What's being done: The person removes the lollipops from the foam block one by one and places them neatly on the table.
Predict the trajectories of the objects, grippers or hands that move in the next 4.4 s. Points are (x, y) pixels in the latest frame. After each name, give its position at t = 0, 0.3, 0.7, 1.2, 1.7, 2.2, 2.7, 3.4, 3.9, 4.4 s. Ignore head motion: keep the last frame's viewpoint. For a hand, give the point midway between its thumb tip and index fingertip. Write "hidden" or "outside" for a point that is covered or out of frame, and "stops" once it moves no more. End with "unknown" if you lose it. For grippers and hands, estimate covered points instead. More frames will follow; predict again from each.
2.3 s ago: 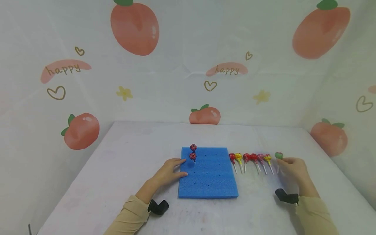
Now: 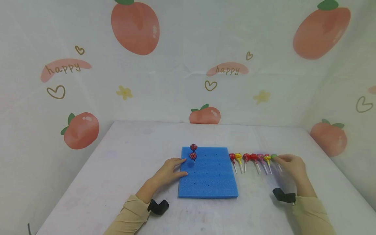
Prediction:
right hand: (276, 159) (265, 152) (243, 152) (219, 157) (201, 161) (194, 161) (192, 162) (192, 161) (192, 158) (198, 157)

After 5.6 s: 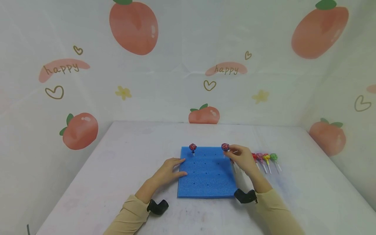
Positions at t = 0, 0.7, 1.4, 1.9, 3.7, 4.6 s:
purple and red lollipop: (226, 148) (254, 147) (284, 149) (288, 153) (280, 157) (280, 157)
right hand: (224, 152) (253, 151) (284, 154) (289, 159) (284, 164) (280, 155)

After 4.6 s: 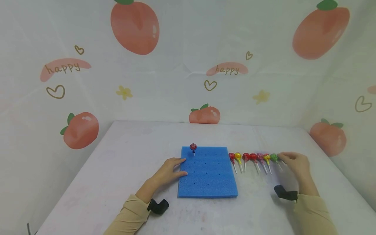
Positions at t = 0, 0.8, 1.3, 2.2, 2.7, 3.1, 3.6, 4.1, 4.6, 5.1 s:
purple and red lollipop: (193, 148) (193, 148) (193, 148) (193, 148) (193, 148) (193, 148) (193, 148) (194, 145) (198, 144) (202, 144)
right hand: (281, 155) (243, 151) (219, 155) (195, 153) (193, 151) (192, 152) (192, 151) (193, 149) (195, 149) (200, 150)

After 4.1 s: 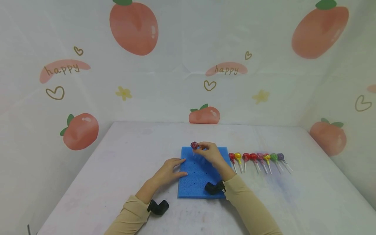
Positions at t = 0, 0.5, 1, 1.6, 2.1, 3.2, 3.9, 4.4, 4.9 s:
purple and red lollipop: (194, 146) (197, 144) (201, 145) (213, 144) (224, 142) (255, 142) (271, 144) (283, 144) (292, 148)
right hand: (193, 150) (195, 149) (199, 150) (211, 149) (223, 148) (254, 146) (272, 149) (285, 149) (292, 152)

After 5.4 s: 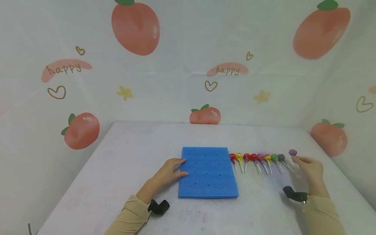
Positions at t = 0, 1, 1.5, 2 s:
purple and red lollipop: (293, 153) (289, 157) stops

